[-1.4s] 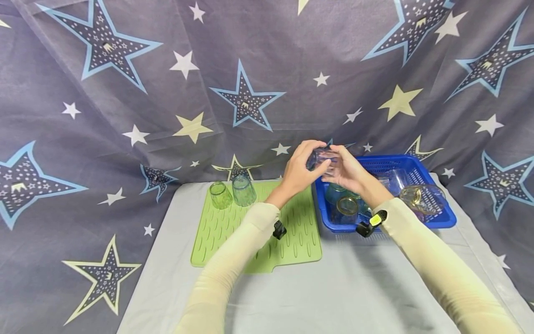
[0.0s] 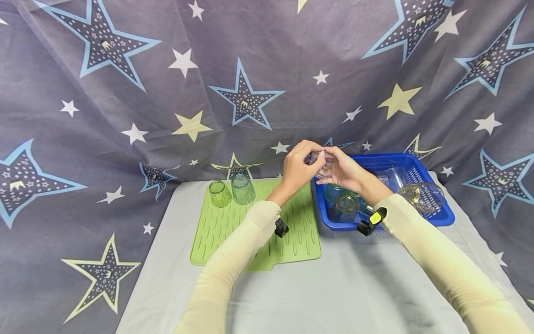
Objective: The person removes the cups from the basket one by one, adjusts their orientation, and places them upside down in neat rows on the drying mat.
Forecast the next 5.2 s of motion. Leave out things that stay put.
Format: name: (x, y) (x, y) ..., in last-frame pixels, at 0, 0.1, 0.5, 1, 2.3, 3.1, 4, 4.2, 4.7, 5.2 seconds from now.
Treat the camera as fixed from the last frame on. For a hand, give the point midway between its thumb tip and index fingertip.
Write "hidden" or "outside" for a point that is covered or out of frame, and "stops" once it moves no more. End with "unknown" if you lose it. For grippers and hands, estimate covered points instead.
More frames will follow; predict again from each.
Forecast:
small pale blue glass: (322, 164) (321, 164) (315, 166) (308, 166) (280, 174) (269, 183) (266, 188) (266, 188) hidden hidden
left hand: (315, 152) (314, 152) (311, 154) (303, 154) (276, 168) (269, 176) (267, 181) (267, 181) stops
right hand: (312, 153) (312, 153) (316, 155) (327, 164) (352, 192) (357, 202) (358, 205) stops

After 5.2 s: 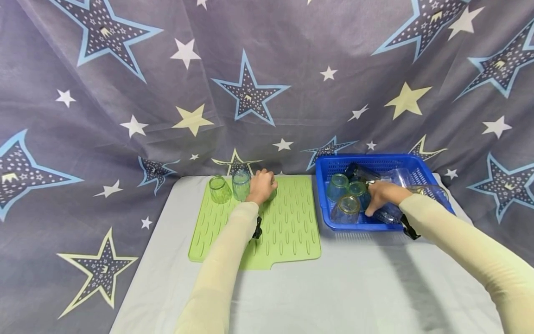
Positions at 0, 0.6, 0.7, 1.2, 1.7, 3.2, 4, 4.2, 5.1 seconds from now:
dark smoky glass: (385, 212) (388, 211) (388, 211) (389, 209) (390, 209) (386, 207) (386, 194) (387, 189) (376, 167)
left hand: (268, 183) (268, 183) (268, 183) (267, 183) (267, 183) (268, 181) (272, 176) (275, 174) (294, 156)
right hand: (363, 208) (366, 209) (366, 209) (369, 208) (365, 198) (363, 192) (366, 172) (368, 170) (375, 149)

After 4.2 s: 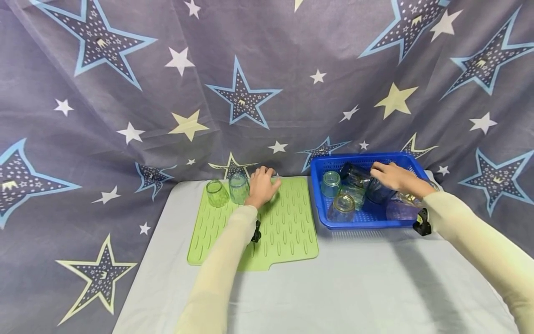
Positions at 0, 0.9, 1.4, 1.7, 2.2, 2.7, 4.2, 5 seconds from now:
dark smoky glass: (380, 187) (367, 165) (357, 162) (350, 163) (342, 165) (335, 166) (316, 161) (297, 176)
left hand: (271, 176) (289, 158) (299, 152) (307, 150) (323, 151) (328, 154) (308, 150) (296, 166)
right hand: (361, 169) (366, 149) (354, 150) (347, 151) (339, 155) (333, 156) (317, 156) (328, 196)

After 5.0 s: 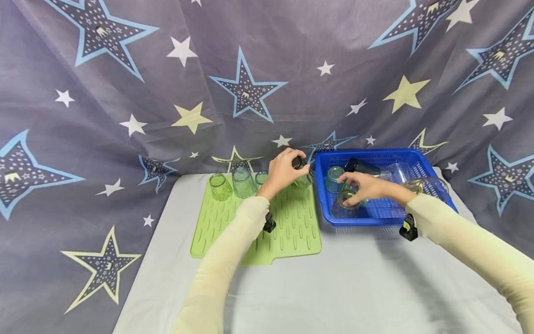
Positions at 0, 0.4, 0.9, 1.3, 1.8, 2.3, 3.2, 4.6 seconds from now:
dark smoky glass: (301, 172) (296, 178) (293, 183) (292, 184) stops
amber glass: (345, 201) (345, 202) (345, 204) (345, 204) (344, 204) (344, 203) (342, 198) (350, 177)
left hand: (300, 161) (297, 168) (295, 172) (294, 174) stops
right hand: (332, 192) (337, 199) (339, 203) (338, 202) (338, 203) (336, 203) (329, 193) (342, 168)

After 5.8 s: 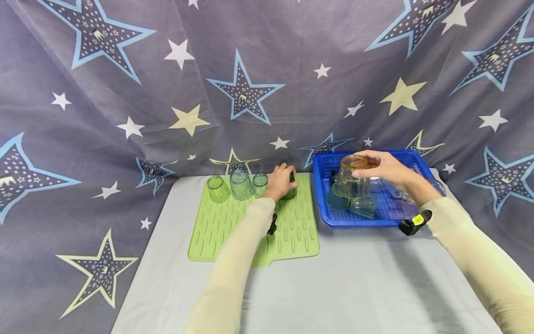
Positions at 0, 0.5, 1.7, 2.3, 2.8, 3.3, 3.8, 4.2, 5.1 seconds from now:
amber glass: (355, 173) (348, 173) (338, 175) (340, 184) (339, 186) (339, 186) (330, 183) (316, 181) (263, 183)
left hand: (289, 177) (293, 165) (338, 163) (344, 181) (341, 188) (338, 186) (332, 180) (320, 172) (266, 172)
right hand: (345, 165) (341, 164) (329, 164) (330, 174) (329, 179) (328, 180) (329, 169) (333, 164) (333, 172)

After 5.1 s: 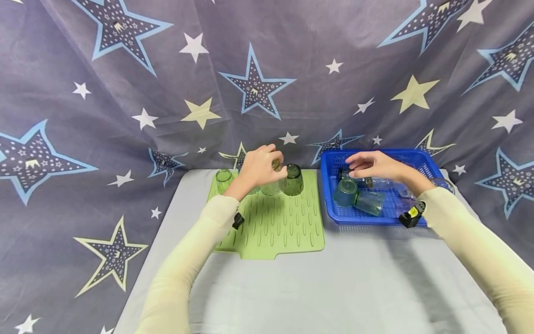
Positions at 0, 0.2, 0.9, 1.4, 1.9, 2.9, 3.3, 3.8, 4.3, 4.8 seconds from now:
amber glass: (271, 177) (263, 180) (244, 191) (232, 197) (227, 199) stops
green glass: (369, 202) (369, 202) (369, 202) (369, 202) (369, 202) (367, 204) (368, 204) (372, 203) (377, 199) (376, 194)
left hand: (274, 167) (264, 171) (244, 182) (232, 186) (228, 188) (228, 192) stops
right hand: (342, 169) (344, 177) (352, 187) (355, 193) (357, 197) (358, 201) (359, 205) (364, 203) (365, 195) (364, 191)

